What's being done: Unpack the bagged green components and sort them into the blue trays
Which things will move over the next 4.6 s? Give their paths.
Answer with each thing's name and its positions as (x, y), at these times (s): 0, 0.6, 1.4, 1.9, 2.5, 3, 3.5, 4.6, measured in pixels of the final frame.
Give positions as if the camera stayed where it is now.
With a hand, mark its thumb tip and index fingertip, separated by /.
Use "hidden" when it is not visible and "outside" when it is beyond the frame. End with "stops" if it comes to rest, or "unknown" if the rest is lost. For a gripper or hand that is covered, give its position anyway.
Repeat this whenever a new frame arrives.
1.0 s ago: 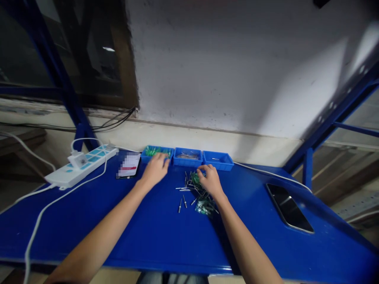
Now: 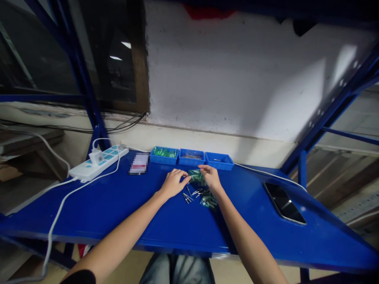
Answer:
small clear bag of green components: (197, 175) (192, 176) (188, 172) (187, 174) (186, 173) (189, 172) (185, 168) (182, 165)
left hand: (190, 177)/(189, 177) (191, 177)/(192, 176) (186, 170)/(185, 172) (183, 174)/(184, 171) (179, 175)/(182, 167) (182, 165)/(186, 174) (183, 169)/(182, 167) (180, 167)/(179, 166)
right hand: (200, 169)/(197, 167) (193, 167)/(194, 165) (193, 170)/(194, 174) (193, 174)/(192, 172) (191, 170)/(193, 169) (194, 173)/(192, 175) (191, 172)/(190, 167) (186, 172)/(185, 178)

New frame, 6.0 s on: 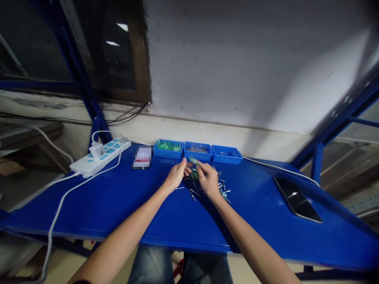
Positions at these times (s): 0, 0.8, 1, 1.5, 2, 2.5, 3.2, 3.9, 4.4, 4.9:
small clear bag of green components: (194, 162) (194, 165) (189, 165) (193, 166) (189, 168) (191, 166) (193, 169) (191, 168) (194, 169) (193, 164)
left hand: (187, 160)/(194, 168) (189, 166)/(192, 166) (184, 160)/(189, 165) (190, 171)/(197, 165) (181, 160)/(188, 171) (188, 168)/(187, 165) (187, 172)/(188, 169) (189, 169)/(187, 168) (189, 173)/(191, 172) (190, 168)/(187, 165)
right hand: (199, 168)/(193, 163) (198, 166)/(196, 164) (197, 170)/(190, 168) stops

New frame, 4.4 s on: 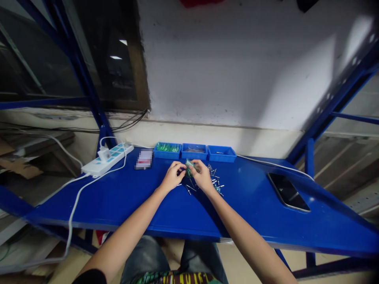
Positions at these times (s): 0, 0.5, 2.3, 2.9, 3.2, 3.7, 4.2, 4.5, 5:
small clear bag of green components: (189, 166) (188, 162) hidden (154, 142) (161, 146) hidden hidden hidden hidden
thin silver metal pin: (179, 185) (179, 185) (179, 185) (179, 185) (179, 185) (179, 185) (185, 176) (189, 171) (188, 170)
right hand: (190, 166)/(189, 164) (193, 170)/(187, 166) (191, 167)/(187, 166) (190, 169)/(186, 168) (191, 169)/(187, 169) (183, 178)/(179, 174) (188, 174)/(185, 176) (192, 170)/(190, 171) (190, 171)/(188, 172)

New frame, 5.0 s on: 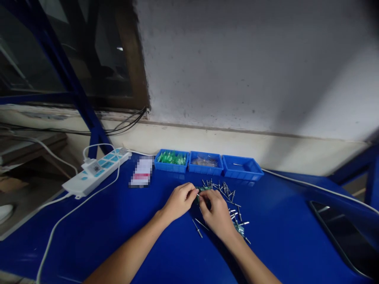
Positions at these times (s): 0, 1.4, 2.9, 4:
thin silver metal pin: (198, 195) (200, 199) (200, 199) (203, 201)
left hand: (197, 189)/(193, 198) (199, 194)/(197, 202) (198, 198)/(200, 198) (201, 199)/(200, 202)
right hand: (201, 197)/(199, 198) (203, 202)/(203, 205) (202, 200)/(201, 205) (207, 203)/(208, 207)

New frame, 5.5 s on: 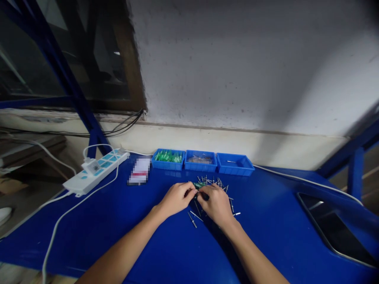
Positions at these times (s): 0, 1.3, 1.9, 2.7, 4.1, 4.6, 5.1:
thin silver metal pin: (197, 192) (195, 188) (196, 185) (232, 159) hidden hidden hidden
thin silver metal pin: hidden hidden hidden (185, 192) (194, 185) (190, 182) (197, 163)
left hand: (196, 190)/(195, 196) (192, 185)/(191, 192) (192, 185)/(191, 186) (180, 190)/(181, 192) (191, 185)/(192, 187) (188, 183)/(187, 185) (191, 163)/(190, 165)
right hand: (200, 193)/(199, 197) (201, 190)/(198, 192) (202, 185)/(199, 187) (232, 175)/(233, 170) (206, 183)/(203, 182) unknown

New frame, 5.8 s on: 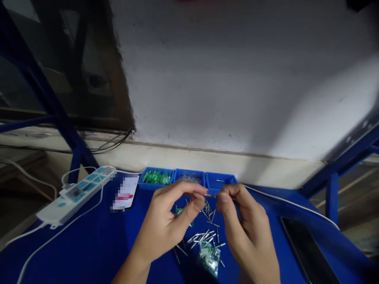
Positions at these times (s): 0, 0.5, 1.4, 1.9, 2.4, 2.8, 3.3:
thin silver metal pin: (210, 196) (197, 188) (196, 175) (188, 170) (189, 170) (196, 177) (190, 174)
left hand: (200, 201)/(207, 195) (197, 189)/(202, 185) (193, 180)/(196, 177) (191, 174)/(197, 181) (190, 175)/(191, 181) (191, 178)/(191, 185) (185, 173)/(186, 178)
right hand: (219, 197)/(217, 209) (205, 180)/(202, 195) (202, 172)/(198, 181) (197, 170)/(190, 165) (194, 170)/(192, 165) (201, 171)/(198, 183) (197, 172)/(196, 183)

